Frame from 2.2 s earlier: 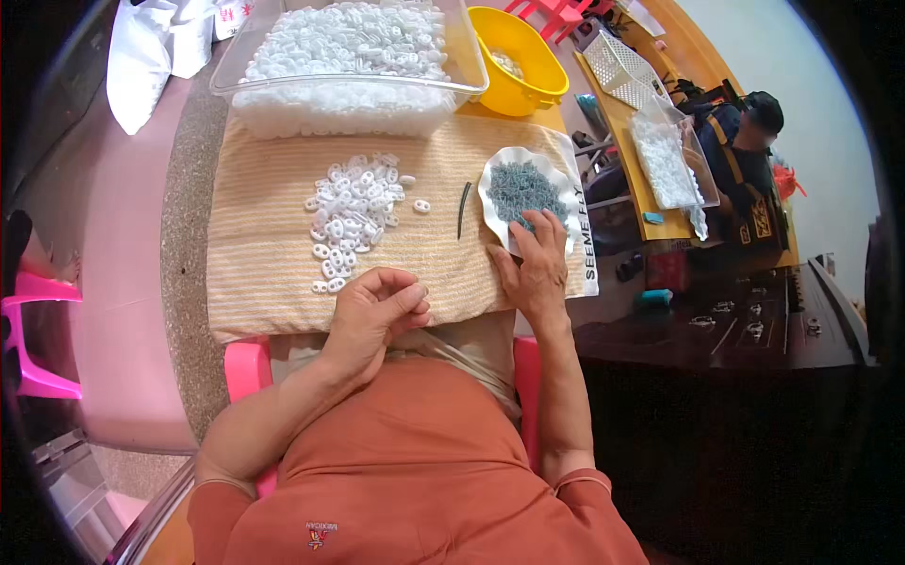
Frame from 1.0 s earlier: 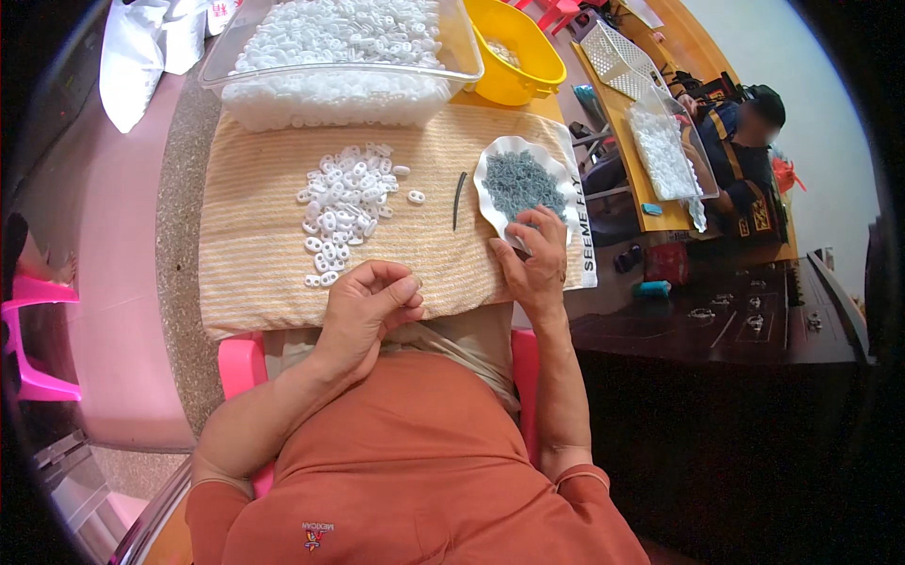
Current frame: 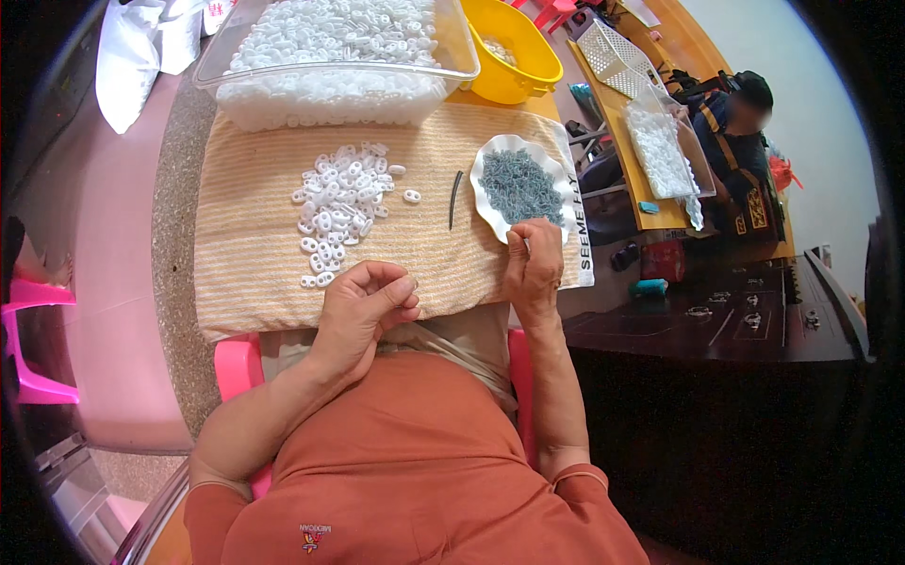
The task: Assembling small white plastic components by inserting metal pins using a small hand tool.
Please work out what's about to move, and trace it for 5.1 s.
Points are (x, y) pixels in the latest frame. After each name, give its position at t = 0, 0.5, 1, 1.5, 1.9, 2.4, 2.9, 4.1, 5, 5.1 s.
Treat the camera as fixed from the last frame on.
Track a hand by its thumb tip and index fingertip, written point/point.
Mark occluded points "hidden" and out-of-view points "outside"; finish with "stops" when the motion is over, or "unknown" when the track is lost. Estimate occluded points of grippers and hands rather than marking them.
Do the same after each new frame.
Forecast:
small white plastic insert: hidden hidden (427, 299) (429, 301) (426, 295) (425, 291) (423, 286) (416, 283) (419, 290) (419, 290)
tiny gray metal spring pin: hidden (457, 264) hidden hidden hidden hidden hidden (423, 279) (424, 288) (424, 288)
right hand: (512, 233)/(516, 233) (464, 266)/(467, 265) (436, 304)/(439, 296) (437, 309)/(443, 300) (439, 304)/(441, 292) (521, 233)/(523, 227) (432, 293)/(430, 283) (433, 283)/(430, 282) (431, 287)/(427, 289) (431, 289)/(427, 290)

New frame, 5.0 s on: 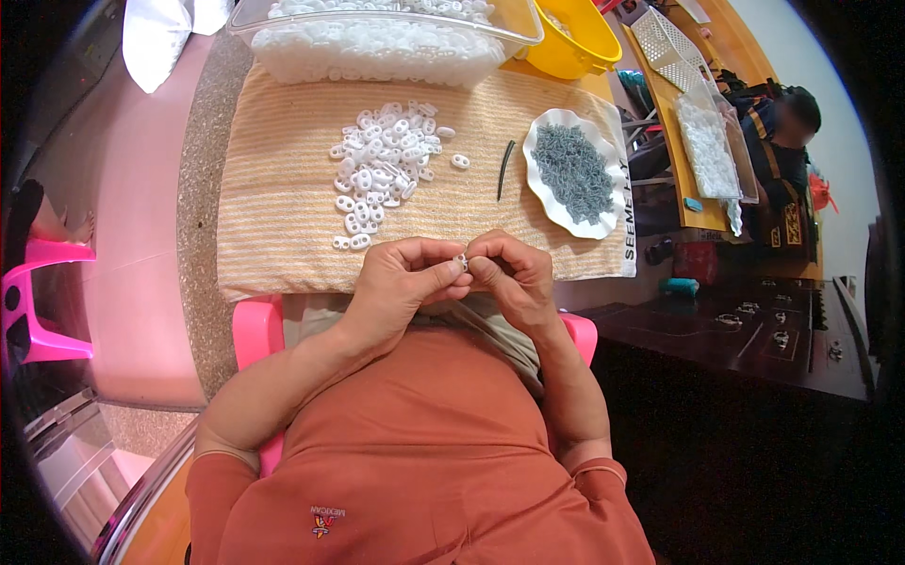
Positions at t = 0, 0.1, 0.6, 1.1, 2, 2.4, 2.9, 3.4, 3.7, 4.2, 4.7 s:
white oval two-hole plastic shell: (460, 161) (460, 161) (460, 161) (460, 161) (460, 161) (460, 161) (460, 161) (463, 175) (465, 183) hidden hidden
right hand: (474, 259)/(469, 261) (473, 262)/(469, 263) (472, 259)/(467, 260) (474, 263)/(470, 270) (476, 261)/(466, 247) (474, 255)/(464, 254) (480, 196)/(480, 187) (467, 171)/(469, 160) (468, 188)/(468, 175) (465, 187)/(465, 178) (474, 192)/(469, 179)

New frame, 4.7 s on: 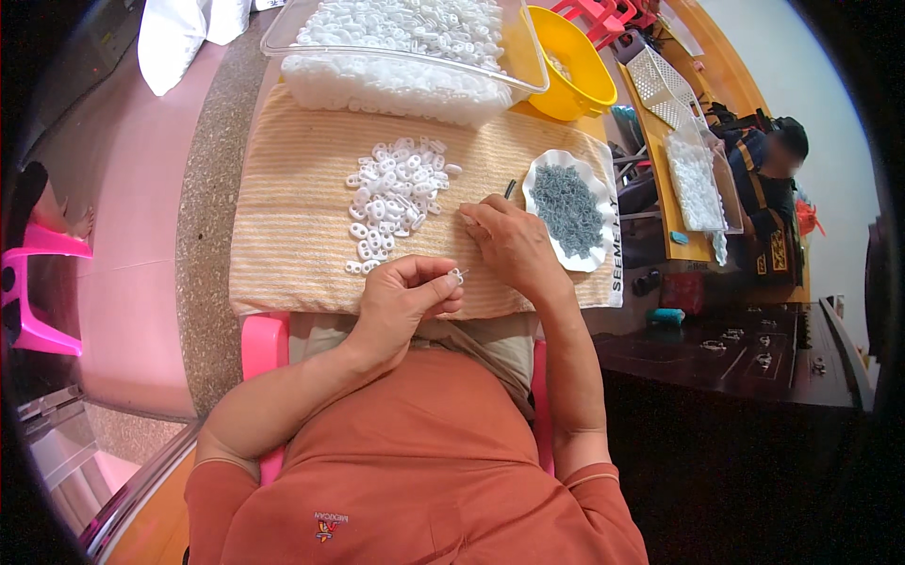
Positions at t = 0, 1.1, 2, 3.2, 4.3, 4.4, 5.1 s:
white oval two-hole plastic shell: hidden (477, 263) (476, 271) (468, 278) (471, 276) (473, 276) (470, 285)
right hand: (476, 226)/(472, 213) (480, 273)/(474, 249) (484, 281)/(472, 261) (477, 287)/(464, 266) (477, 287)/(464, 266) (481, 285)/(466, 265) (479, 294)/(463, 274)

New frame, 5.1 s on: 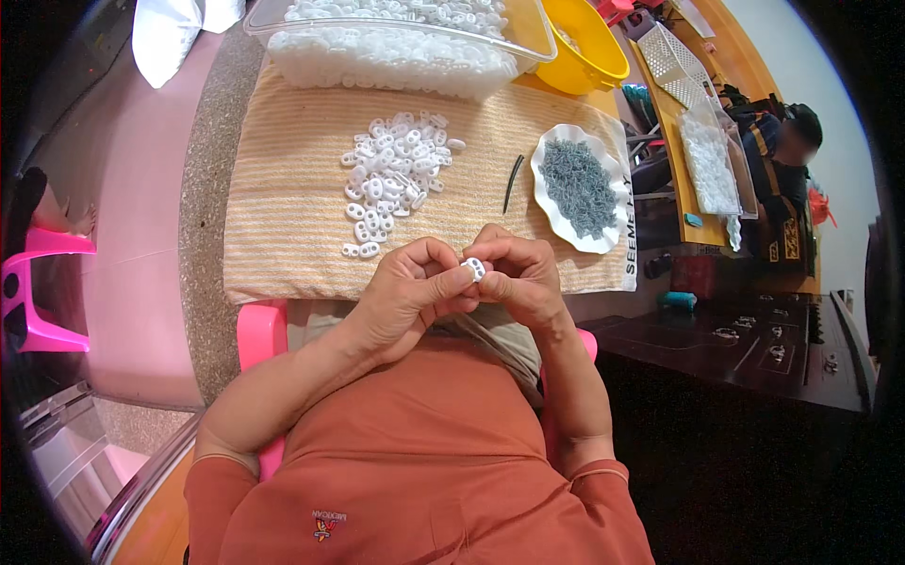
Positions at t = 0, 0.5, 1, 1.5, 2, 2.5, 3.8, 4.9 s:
small white plastic insert: (472, 268) (472, 264) (533, 187) hidden hidden hidden hidden hidden
white oval two-hole plastic shell: (474, 268) (472, 264) (533, 187) hidden hidden hidden hidden hidden
right hand: (483, 278)/(467, 256) (480, 282)/(467, 261) (533, 188)/(528, 182) (576, 98)/(575, 87) (459, 175)/(458, 154) (451, 169)/(453, 153) (476, 176)/(485, 174) (477, 269)/(472, 266)

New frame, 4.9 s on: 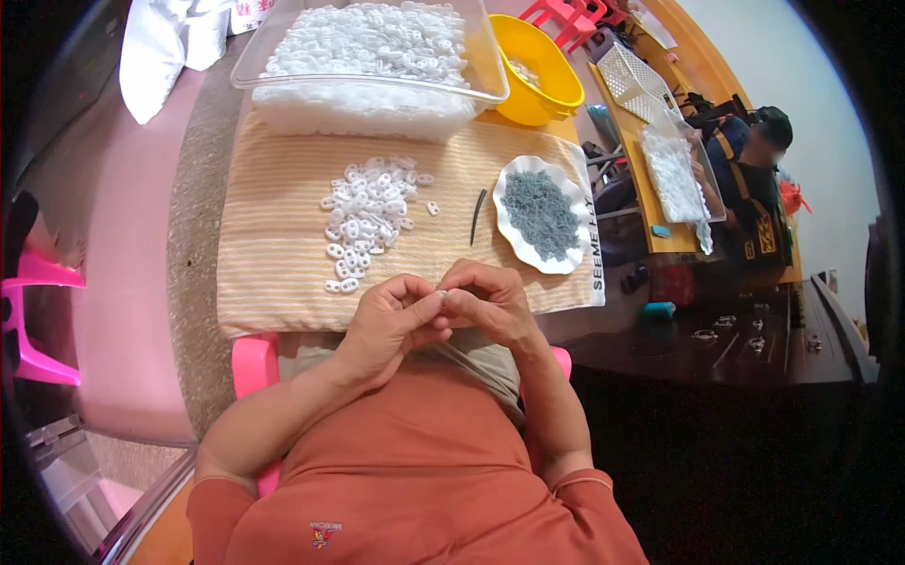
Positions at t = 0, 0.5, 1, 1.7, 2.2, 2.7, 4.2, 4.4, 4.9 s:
left hand: (436, 295)/(437, 296) (437, 299)/(441, 289) (437, 299)/(439, 290) (443, 308)/(444, 298) (444, 313)/(447, 299) (443, 310)/(445, 300) (443, 307)/(443, 303) stops
right hand: (448, 297)/(443, 295) (498, 258)/(501, 252) (524, 227)/(526, 215) (511, 228)/(516, 217) (505, 232)/(514, 221) (502, 232)/(509, 227) (499, 230)/(506, 234) (501, 229)/(506, 231) (471, 270)/(474, 264)

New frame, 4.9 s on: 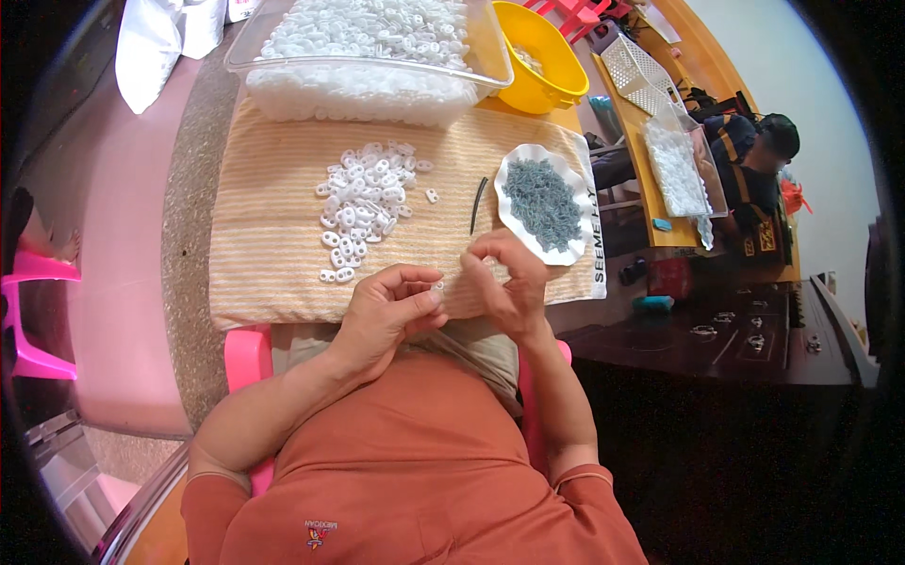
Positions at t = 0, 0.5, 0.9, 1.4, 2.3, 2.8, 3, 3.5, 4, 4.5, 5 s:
tiny gray metal spring pin: (464, 254) (448, 287) hidden hidden (444, 284) (443, 284) (444, 283) (444, 285) (439, 287) (441, 279) (438, 275)
right hand: (471, 259)/(474, 254) (456, 293)/(454, 291) (452, 297)/(449, 293) (451, 293)/(444, 289) (453, 281)/(444, 276) (453, 283)/(446, 279) (453, 282)/(447, 280) (451, 284)/(448, 287) (446, 288)/(445, 288) (454, 276)/(446, 273) (445, 201)/(447, 193)

